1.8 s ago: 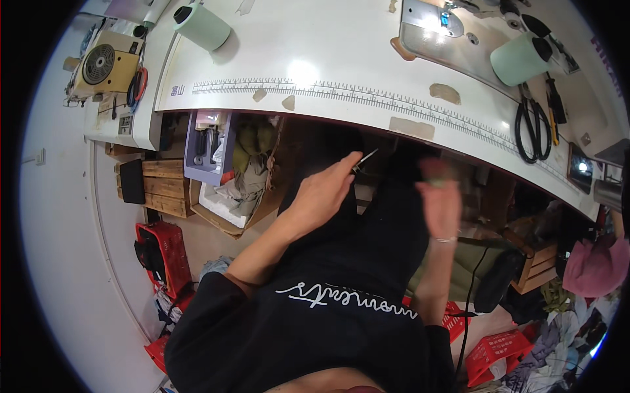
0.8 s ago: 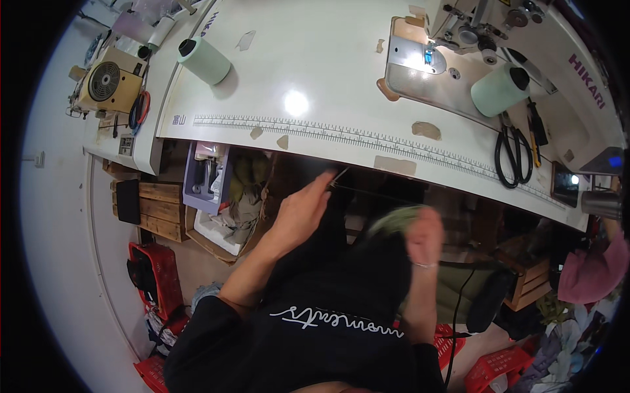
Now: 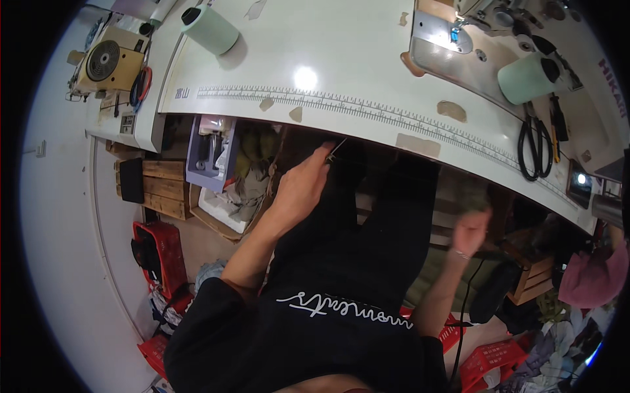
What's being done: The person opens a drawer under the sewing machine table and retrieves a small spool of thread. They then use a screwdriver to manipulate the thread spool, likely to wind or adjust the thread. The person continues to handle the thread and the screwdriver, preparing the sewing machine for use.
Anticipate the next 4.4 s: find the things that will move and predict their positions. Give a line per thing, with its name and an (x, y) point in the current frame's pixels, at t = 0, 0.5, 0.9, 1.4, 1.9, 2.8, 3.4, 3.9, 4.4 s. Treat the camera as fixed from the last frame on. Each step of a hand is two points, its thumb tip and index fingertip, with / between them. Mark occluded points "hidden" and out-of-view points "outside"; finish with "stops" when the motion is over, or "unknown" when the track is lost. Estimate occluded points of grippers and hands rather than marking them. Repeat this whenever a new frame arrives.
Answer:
small wooden-handled screwdriver: (334, 150) (364, 163) (339, 156) (327, 152) (362, 164) (320, 147) (355, 160) (354, 160) (321, 148)
tangle of olive green thread: (474, 196) (361, 200) (488, 220) (468, 206) (359, 200) (440, 198) (353, 203) (455, 188) (482, 213)
metal bobbin: (330, 158) (357, 171) (334, 165) (322, 160) (356, 174) (315, 157) (348, 170) (347, 171) (317, 156)
left hand: (323, 170)/(328, 146) (348, 180)/(355, 156) (329, 174)/(334, 150) (317, 170)/(322, 147) (345, 183)/(352, 158) (313, 168)/(315, 146) (341, 181)/(346, 157) (342, 179)/(348, 156) (317, 167)/(319, 144)
right hand: (482, 217)/(482, 206) (370, 201)/(362, 194) (496, 223)/(493, 205) (480, 216)/(480, 208) (369, 198)/(361, 190) (463, 215)/(461, 211) (373, 198)/(366, 198) (471, 200)/(467, 181) (490, 225)/(491, 218)

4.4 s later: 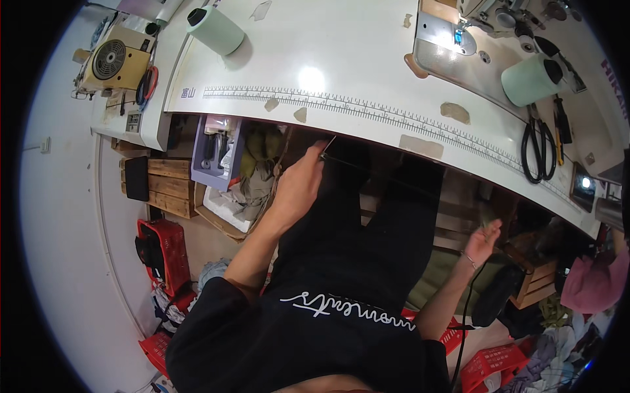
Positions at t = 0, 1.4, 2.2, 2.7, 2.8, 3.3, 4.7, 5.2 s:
small wooden-handled screwdriver: (326, 147) (291, 138) (362, 168) (451, 185) (465, 181) hidden (382, 42) (385, 41)
metal bobbin: (322, 156) (289, 143) (354, 174) (450, 165) (474, 163) (588, 159) (549, 96) hidden
left hand: (322, 167)/(325, 144) (295, 149)/(296, 132) (350, 183)/(359, 162) (401, 204)/(439, 178) (406, 198)/(449, 173) (409, 132)/(442, 106) (381, 85)/(382, 57) (386, 85)/(386, 56)
right hand: (494, 229)/(495, 222) (498, 243)/(500, 237) (487, 213)/(490, 208) (412, 196)/(413, 176) (424, 192)/(423, 170) (585, 156)/(584, 136) (548, 104)/(550, 94) (562, 105)/(563, 97)

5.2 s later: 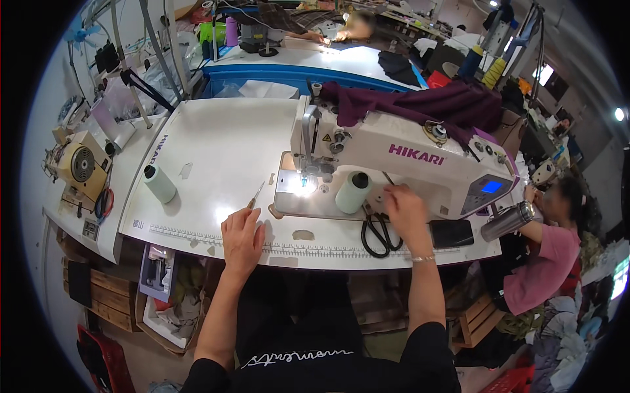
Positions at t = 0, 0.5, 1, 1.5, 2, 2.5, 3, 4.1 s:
small wooden-handled screwdriver: (253, 200) (251, 201) (251, 204) (314, 196) (314, 210) stops
metal bobbin: hidden hidden hidden hidden hidden hidden (365, 250) (455, 142)
bobbin with pale thread: (439, 130) (436, 130) (462, 121) (373, 236) (348, 252) (344, 230) hidden hidden
left hand: (260, 227)/(256, 209) (258, 227)/(255, 209) (244, 232)/(253, 217) (312, 225)/(319, 213) (343, 250)/(351, 252) (341, 225)/(348, 238) (167, 272)/(165, 267) (152, 266)/(144, 252)
right hand: (390, 192)/(391, 186) (438, 129)/(441, 128) (467, 122)/(462, 120) (370, 243)/(378, 228) (344, 256)/(347, 241) (373, 250)/(361, 249) (373, 254)/(368, 244) (450, 150)/(454, 137)

